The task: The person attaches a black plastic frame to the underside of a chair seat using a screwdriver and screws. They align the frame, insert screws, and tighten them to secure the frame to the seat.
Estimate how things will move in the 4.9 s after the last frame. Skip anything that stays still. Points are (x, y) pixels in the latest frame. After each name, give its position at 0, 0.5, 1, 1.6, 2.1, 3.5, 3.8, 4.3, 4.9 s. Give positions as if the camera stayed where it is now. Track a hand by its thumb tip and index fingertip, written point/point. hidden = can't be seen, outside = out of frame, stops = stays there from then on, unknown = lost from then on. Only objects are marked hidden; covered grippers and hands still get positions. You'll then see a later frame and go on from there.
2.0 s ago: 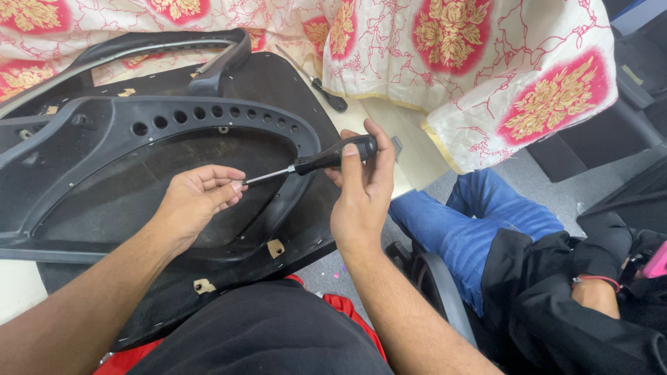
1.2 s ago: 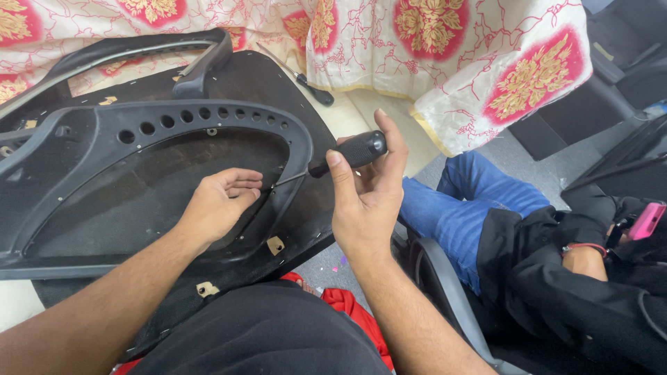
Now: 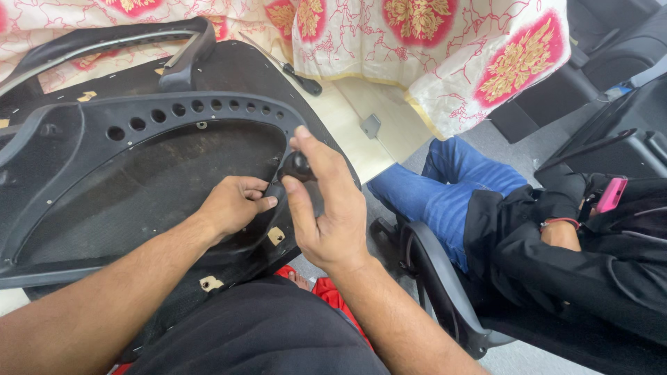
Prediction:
black-handled screwdriver: (295, 167) (284, 162) (281, 173) (282, 163) (282, 152) hidden (268, 142) (277, 153) (261, 146)
right hand: (291, 180)/(305, 137) (281, 182)/(278, 130) (277, 183)/(284, 144) (264, 176)/(269, 132) (263, 170)/(248, 131) (253, 183)/(227, 142) (261, 156)/(263, 120) (262, 151)/(265, 122) (246, 169)/(245, 121)

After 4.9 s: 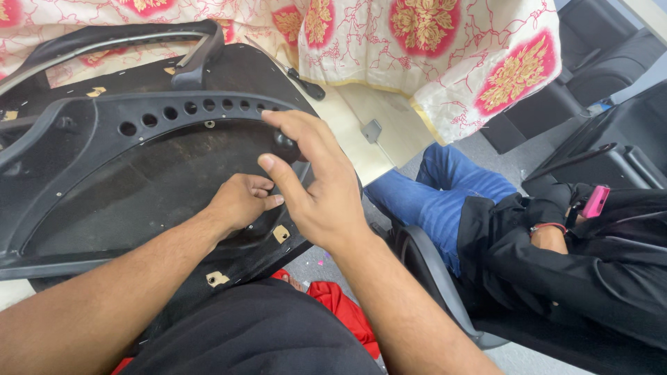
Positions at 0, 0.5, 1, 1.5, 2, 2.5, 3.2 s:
black-handled screwdriver: (283, 141) (297, 132) (351, 135) (339, 196) (338, 196) (300, 157) (157, 272)
black plastic frame with round holes: (145, 108) (145, 108) (184, 118) (158, 152) (149, 160) (131, 169) (125, 166)
left hand: (281, 201)/(269, 185) (279, 201)/(277, 192) (298, 241)/(282, 203) (309, 220)/(277, 193) (249, 188)/(232, 174) outside outside
right hand: (268, 162)/(271, 118) (273, 137)/(294, 103) (328, 129)/(340, 118) (296, 162)/(304, 153) (294, 164)/(302, 154) (276, 166)/(291, 137) (111, 304)/(99, 261)

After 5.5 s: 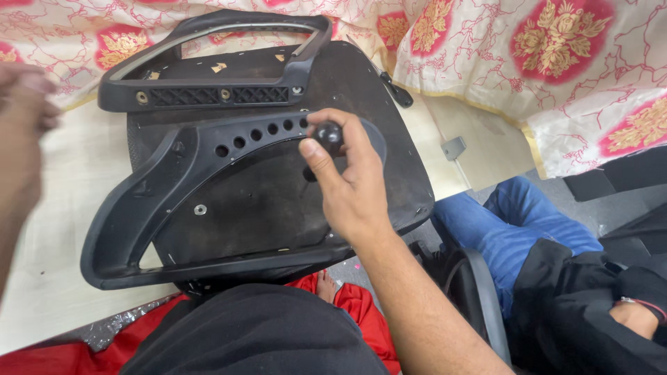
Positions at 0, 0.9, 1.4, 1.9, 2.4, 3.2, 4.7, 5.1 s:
black-handled screwdriver: (326, 141) (439, 134) (452, 131) (457, 129) (452, 128) (448, 127) (438, 121) (435, 119)
black plastic frame with round holes: (236, 131) (236, 131) (236, 131) (236, 131) (236, 131) (236, 131) (253, 119) (254, 121)
left hand: (82, 94)/(84, 83) (339, 142)/(344, 137) (349, 140)/(352, 134) (350, 135)/(354, 132) (347, 132)/(348, 125) (340, 128)/(344, 124) (386, 156)/(371, 158) (389, 158)/(369, 164)
right hand: (307, 145)/(318, 122) (502, 121)/(487, 119) (507, 115)/(502, 114) (510, 117)/(510, 108) (489, 122)/(513, 102) (476, 135)/(509, 98) (423, 133)/(453, 87) (416, 130)/(448, 78)

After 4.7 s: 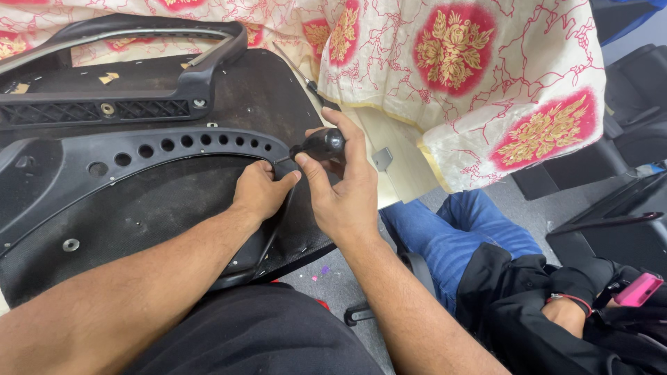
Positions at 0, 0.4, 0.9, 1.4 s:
black-handled screwdriver: (316, 147) (311, 145) (293, 117) (267, 103)
right hand: (302, 160)/(327, 112) (294, 157)/(319, 101) (270, 133)/(290, 72) (258, 124)/(248, 62)

